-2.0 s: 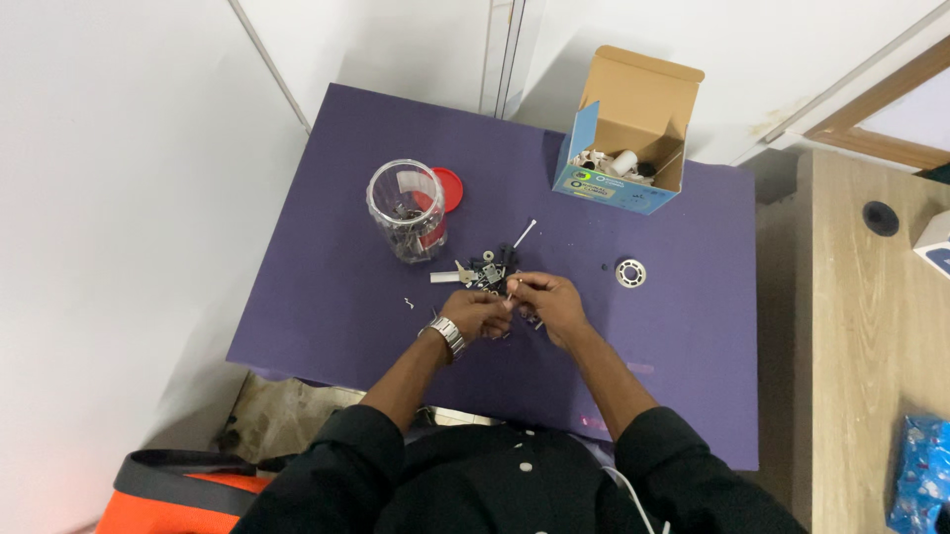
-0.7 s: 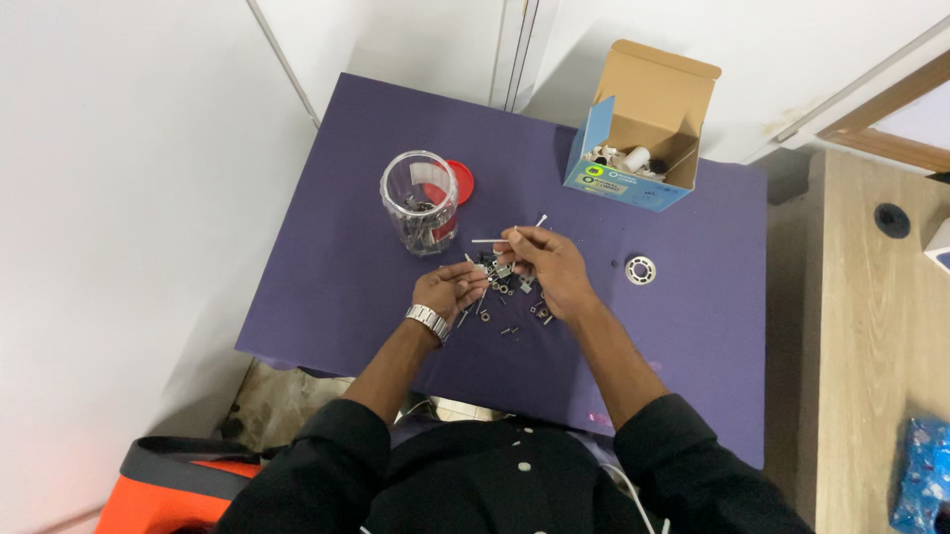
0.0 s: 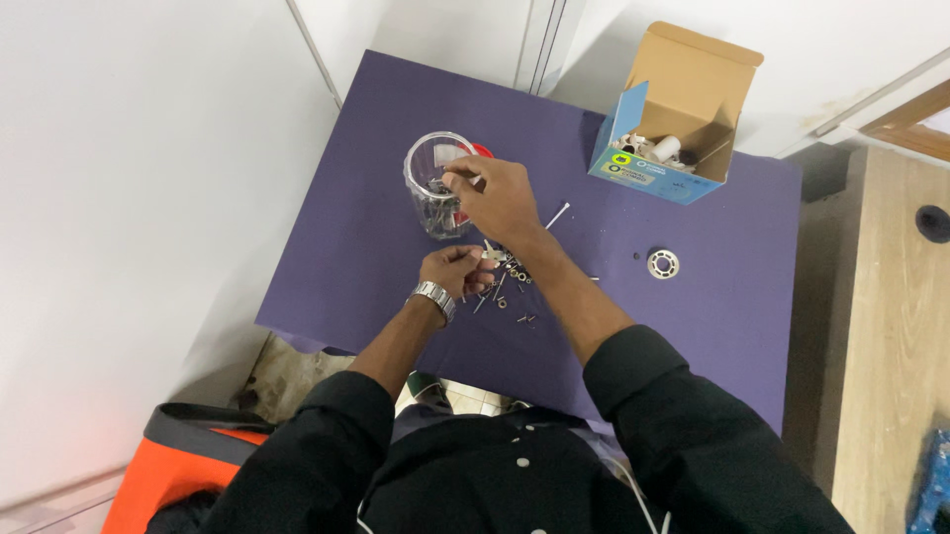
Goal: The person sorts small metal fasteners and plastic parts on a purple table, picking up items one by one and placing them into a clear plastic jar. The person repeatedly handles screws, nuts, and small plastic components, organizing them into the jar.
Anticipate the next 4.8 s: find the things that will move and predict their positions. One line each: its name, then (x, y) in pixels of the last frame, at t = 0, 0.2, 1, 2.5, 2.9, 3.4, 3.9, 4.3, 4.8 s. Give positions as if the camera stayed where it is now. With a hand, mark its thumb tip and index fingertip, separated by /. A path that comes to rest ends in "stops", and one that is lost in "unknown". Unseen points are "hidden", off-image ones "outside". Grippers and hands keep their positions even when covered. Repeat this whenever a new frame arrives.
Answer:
small metal key: (493, 251) (493, 251) (493, 251) (493, 251) (493, 251) (492, 250) (497, 246) (514, 247) (509, 235)
left hand: (477, 250)/(482, 252) (474, 251)/(479, 254) (515, 273)/(523, 259) (490, 294)/(499, 280) (489, 280)/(497, 274) (475, 277)/(480, 267) (482, 278)/(479, 256) (504, 247)/(507, 241) (489, 230)/(499, 230)
right hand: (446, 176)/(443, 163) (471, 174)/(471, 164) (530, 297)/(524, 280) (530, 292)/(529, 282) (514, 271)/(510, 260) (497, 260)/(496, 259) (504, 249)/(507, 246) (524, 246)/(519, 245) (523, 236)/(516, 232)

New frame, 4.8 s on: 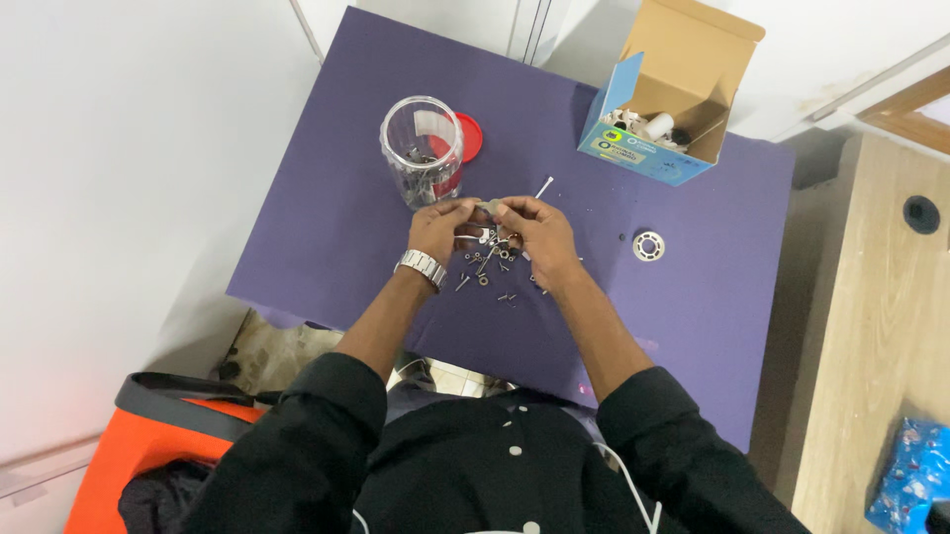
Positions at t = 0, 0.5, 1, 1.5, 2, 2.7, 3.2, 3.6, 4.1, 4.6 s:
small metal key: (488, 208) (442, 114) hidden hidden hidden hidden hidden hidden hidden hidden
short black rod: hidden hidden hidden hidden hidden hidden hidden (517, 218) (502, 221) (470, 159)
white cable tie: (543, 188) (543, 188) (543, 188) (542, 193) (533, 200) (536, 198) (530, 204) (538, 195) stops
left hand: (468, 203)/(479, 203) (441, 209)/(445, 196) (441, 245)/(442, 226) (459, 257)/(462, 231) (466, 253)/(466, 235) (471, 253)/(470, 237) (483, 249)/(484, 234) (503, 222)/(505, 215) (481, 221)/(485, 211) (450, 207)/(453, 198)
right hand: (502, 209)/(496, 205) (457, 119)/(449, 115) (515, 195)/(513, 186) (511, 232)/(511, 222) (523, 231)/(510, 221) (519, 233)/(515, 220) (535, 205)/(532, 202) (533, 211)/(522, 211) (526, 216)/(518, 213) (496, 155)/(487, 153)

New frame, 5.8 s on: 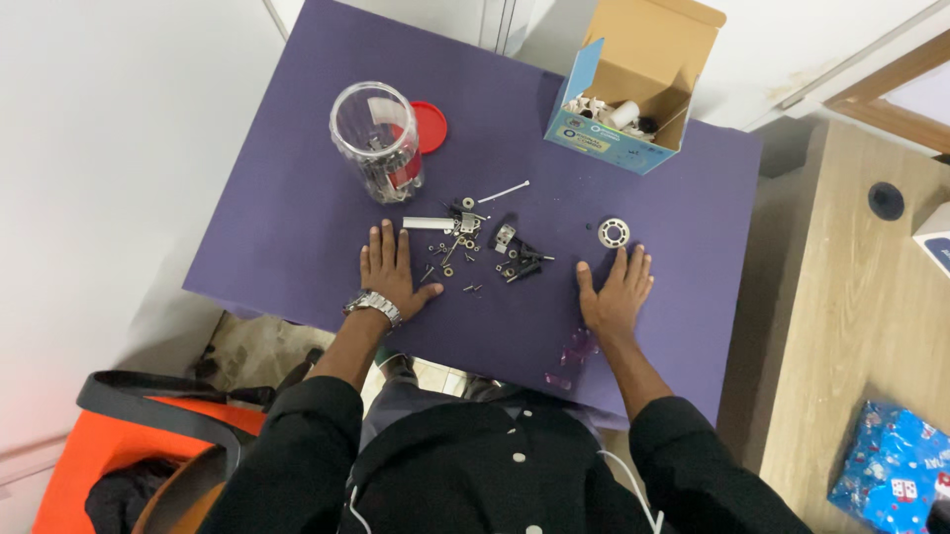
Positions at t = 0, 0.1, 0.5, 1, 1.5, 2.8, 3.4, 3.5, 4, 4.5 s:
perforated metal ring: (613, 233) (613, 229) (559, 231) (490, 214) stops
metal and black plastic fitting: (505, 237) (505, 237) (505, 237) (489, 244) (481, 235) stops
black plastic piece with metal pin: (530, 255) (530, 255) (522, 262) (527, 269) (533, 276) (492, 255) (495, 244) stops
left hand: (441, 288)/(399, 230) (442, 290)/(400, 231) (438, 292)/(406, 233) (419, 292)/(422, 252) (415, 270)/(426, 257) (432, 268)/(438, 262) (458, 279)/(456, 256) (457, 278)/(459, 259) (450, 270)/(456, 266) (440, 269)/(446, 264)
right hand: (580, 267)/(626, 247) (578, 260)/(624, 239) (532, 249)/(556, 227) (511, 235)/(517, 221) (517, 274)/(538, 259) (483, 292)/(496, 260) (479, 258)/(488, 259) (476, 267)/(483, 265) (474, 285)/(481, 275) (479, 287)/(485, 272)

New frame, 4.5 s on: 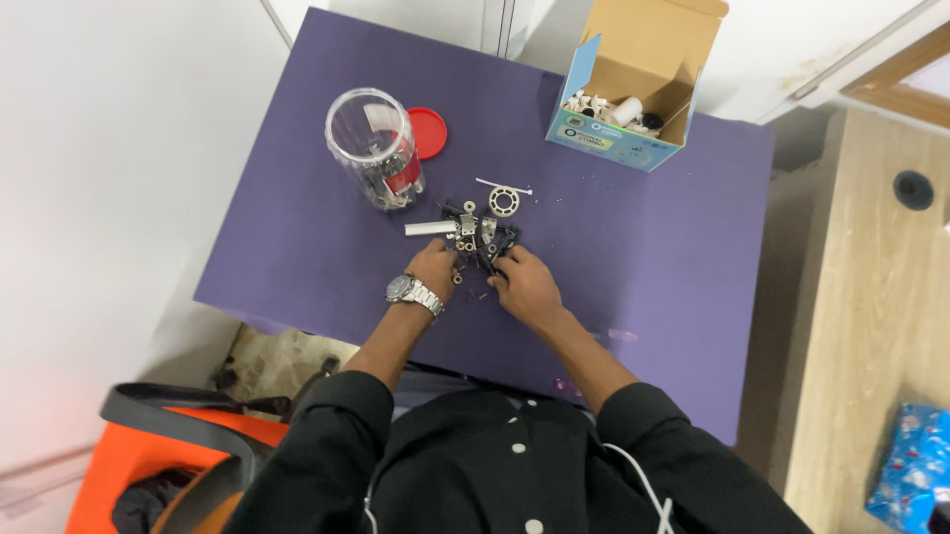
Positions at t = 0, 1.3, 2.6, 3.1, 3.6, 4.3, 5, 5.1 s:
left hand: (450, 265)/(455, 260) (432, 224)/(431, 215) (450, 264)/(453, 260) (444, 272)/(441, 268) (439, 277)/(437, 272) stops
right hand: (490, 280)/(495, 264) (396, 131)/(397, 122) (471, 287)/(464, 272) (465, 276)/(461, 260) (460, 272)/(460, 269) (454, 274)/(452, 265) stops

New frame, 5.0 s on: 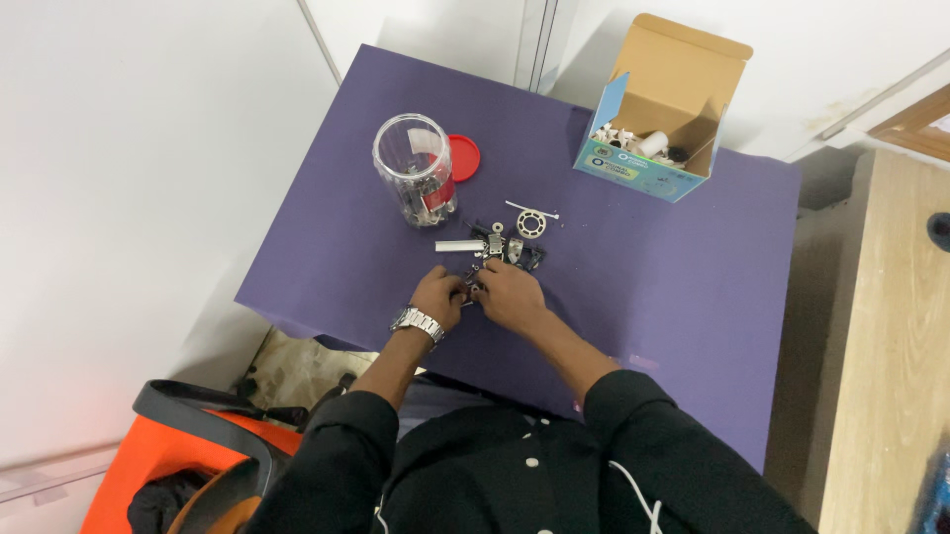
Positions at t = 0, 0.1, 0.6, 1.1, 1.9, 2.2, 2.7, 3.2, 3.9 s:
left hand: (458, 294)/(462, 290) (457, 295)/(461, 291) (453, 288)/(455, 283) (463, 272)/(467, 263) (478, 275)/(482, 268) (476, 274)/(482, 267) (470, 266)/(473, 271) (485, 273)/(490, 272) (477, 267)/(480, 269)
right hand: (475, 294)/(482, 285) (475, 290)/(481, 285) (496, 266)/(494, 279) (516, 258)/(495, 263) (492, 278)/(486, 270) (494, 274)/(489, 270) (505, 267)/(500, 271) (503, 270)/(494, 268) (497, 274)/(487, 269)

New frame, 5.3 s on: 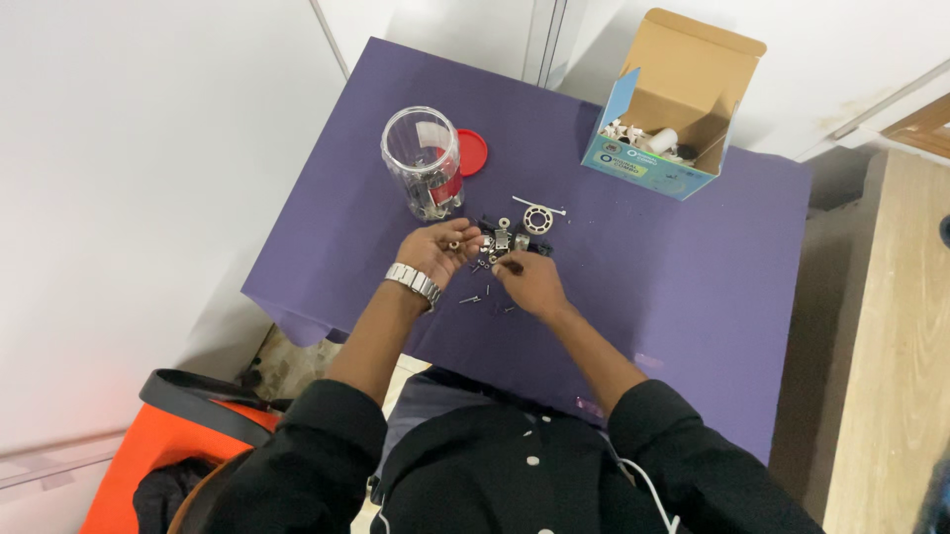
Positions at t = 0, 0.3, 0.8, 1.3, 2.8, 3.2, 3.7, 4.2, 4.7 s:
left hand: (450, 228)/(466, 223) (437, 178)/(451, 172) (436, 151)/(429, 146) (504, 215)/(512, 210) (489, 278)/(487, 271) (498, 269)/(493, 259) (495, 268)/(490, 259) (494, 249)/(490, 241) (459, 260)/(465, 249)
right hand: (496, 268)/(498, 261) (492, 286)/(496, 278) (494, 291)/(495, 280) (495, 290)/(494, 279) (500, 293)/(502, 283) (501, 290)/(502, 281) (502, 289)/(499, 279) (519, 256)/(514, 249) (500, 266)/(496, 256)

